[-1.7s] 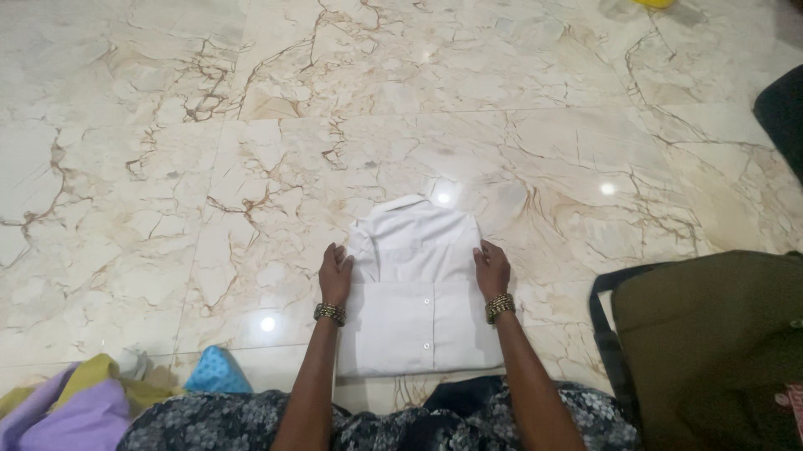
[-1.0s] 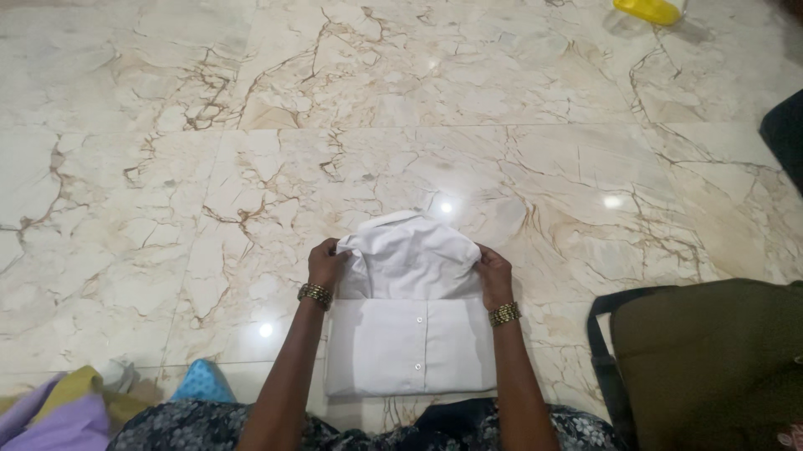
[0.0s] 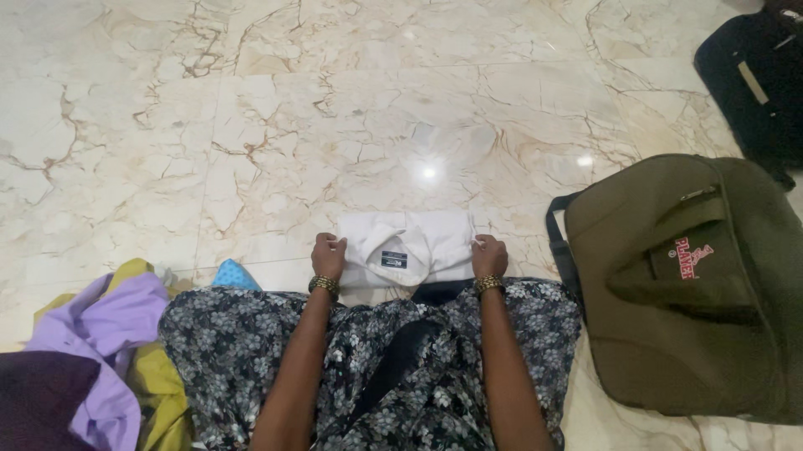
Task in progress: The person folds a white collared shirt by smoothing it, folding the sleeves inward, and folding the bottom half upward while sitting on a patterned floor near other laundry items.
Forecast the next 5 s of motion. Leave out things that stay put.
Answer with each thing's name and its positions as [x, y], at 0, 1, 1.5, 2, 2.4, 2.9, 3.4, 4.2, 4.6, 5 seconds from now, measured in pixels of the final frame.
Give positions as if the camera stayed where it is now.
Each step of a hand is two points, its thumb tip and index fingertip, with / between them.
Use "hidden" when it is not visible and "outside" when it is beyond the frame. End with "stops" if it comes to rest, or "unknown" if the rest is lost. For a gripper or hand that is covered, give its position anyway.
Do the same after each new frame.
white collared shirt: [406, 248] [411, 247] [411, 248] [415, 255] [410, 258] [399, 234] [393, 227] [391, 231] [388, 236] [394, 238]
left hand: [343, 242]/[334, 240] [348, 243]/[341, 246] [356, 248]/[341, 244] [359, 249]/[348, 237] [359, 280]/[337, 258] [347, 252]/[325, 231] [399, 262]/[394, 244] [397, 274]/[405, 255] [395, 287]/[402, 256] [343, 247]/[331, 243]
right hand: [474, 243]/[478, 238] [476, 237]/[486, 234] [474, 245]/[487, 240] [473, 249]/[483, 231] [465, 269]/[486, 244] [451, 254]/[474, 232] [418, 254]/[421, 224] [403, 245]/[408, 232] [408, 231]/[402, 223] [382, 245]/[386, 233]

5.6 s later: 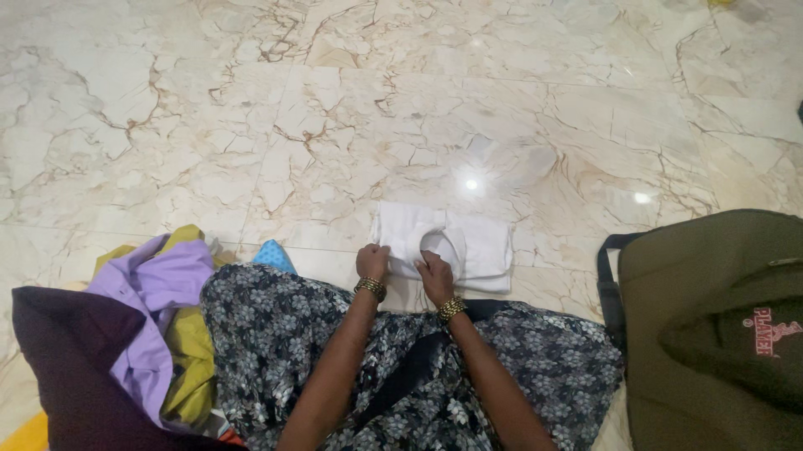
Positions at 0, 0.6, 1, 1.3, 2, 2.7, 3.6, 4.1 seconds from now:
left hand: [387, 248]/[382, 255] [415, 242]/[413, 222] [423, 263]/[427, 240] [421, 275]/[427, 253] [439, 261]/[441, 252] [452, 264]/[446, 238] [437, 238]/[435, 245] [443, 259]/[443, 256]
right hand: [416, 262]/[418, 253] [432, 254]/[447, 231] [425, 260]/[444, 237] [420, 271]/[441, 243] [461, 240]/[460, 234] [441, 224]/[444, 211] [434, 230]/[453, 209] [440, 223]/[453, 208]

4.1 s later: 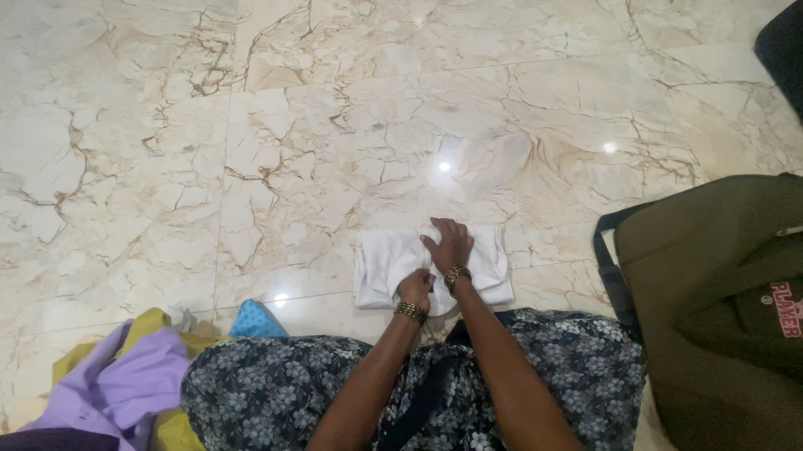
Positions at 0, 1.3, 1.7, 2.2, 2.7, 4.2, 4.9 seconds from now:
left hand: [434, 274]/[433, 270] [420, 261]/[424, 268] [401, 260]/[421, 262] [398, 245]/[397, 228] [406, 267]/[376, 237] [416, 268]/[420, 265] [418, 279]/[425, 268]
right hand: [423, 239]/[433, 221] [422, 240]/[428, 229] [424, 233]/[432, 221] [454, 259]/[472, 233] [452, 261]/[472, 234] [440, 270]/[432, 254] [433, 262]/[432, 242]

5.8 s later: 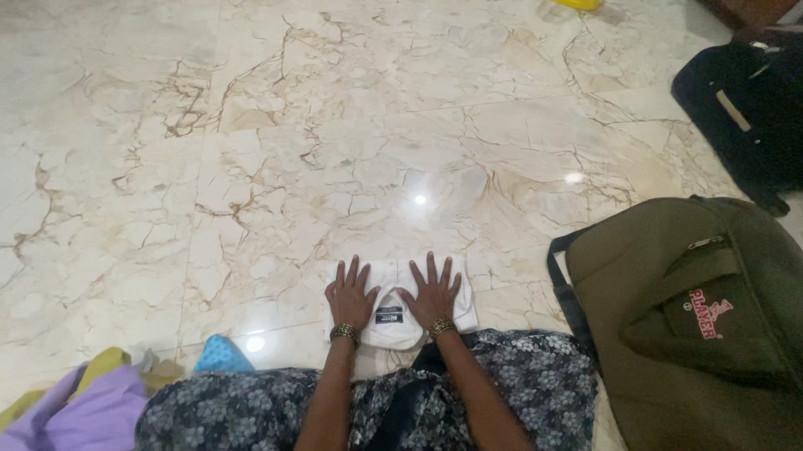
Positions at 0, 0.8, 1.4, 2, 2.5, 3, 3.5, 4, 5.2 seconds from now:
white collared shirt: [404, 297] [404, 297] [400, 300] [392, 308] [381, 295] [381, 288] [383, 289] [385, 286] [392, 281]
left hand: [376, 287]/[366, 264] [358, 295]/[351, 271] [341, 310]/[323, 298] [382, 306]/[360, 297] [405, 308]/[399, 296] [314, 320]/[312, 316] [328, 310]/[323, 311] [323, 317]/[320, 315] [370, 301]/[354, 279]
right hand: [398, 292]/[413, 263] [434, 285]/[445, 261] [478, 298]/[493, 293] [446, 305]/[461, 291] [443, 300]/[449, 286] [417, 291]/[432, 270] [436, 290]/[454, 283] [439, 291]/[458, 280] [402, 293]/[411, 269]

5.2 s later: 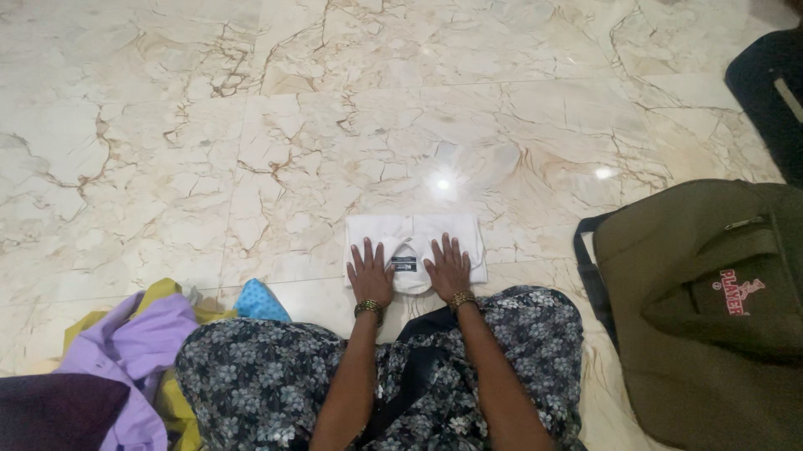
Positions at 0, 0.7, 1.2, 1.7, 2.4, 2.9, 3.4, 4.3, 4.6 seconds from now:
left hand: [393, 267]/[379, 245] [367, 266]/[338, 249] [316, 245]/[320, 238] [401, 264]/[397, 239] [395, 269]/[392, 251] [393, 252]/[393, 233] [396, 254]/[389, 230] [375, 253]/[359, 232] [400, 263]/[393, 239]
right hand: [425, 263]/[435, 241] [462, 261]/[480, 236] [500, 231]/[499, 217] [416, 259]/[421, 233] [420, 279]/[422, 264] [392, 251]/[396, 231] [398, 250]/[407, 224] [438, 245]/[450, 221] [400, 264]/[402, 239]

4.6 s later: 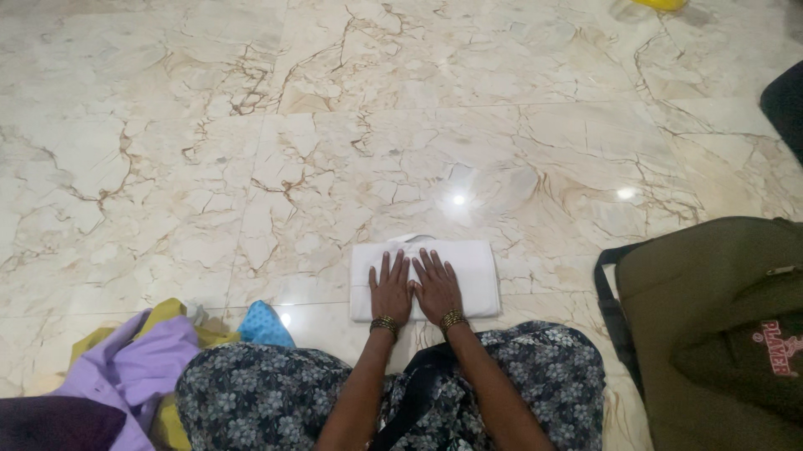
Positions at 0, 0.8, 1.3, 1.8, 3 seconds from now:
white collared shirt: [424, 279] [424, 279] [425, 297] [426, 294] [428, 291]
left hand: [413, 281]/[406, 257] [391, 289]/[378, 265] [362, 299]/[346, 288] [369, 297]/[347, 298] [394, 281]/[385, 258]
right hand: [413, 282]/[415, 257] [452, 278]/[469, 257] [486, 296]/[510, 286] [488, 298]/[513, 289] [457, 286]/[472, 261]

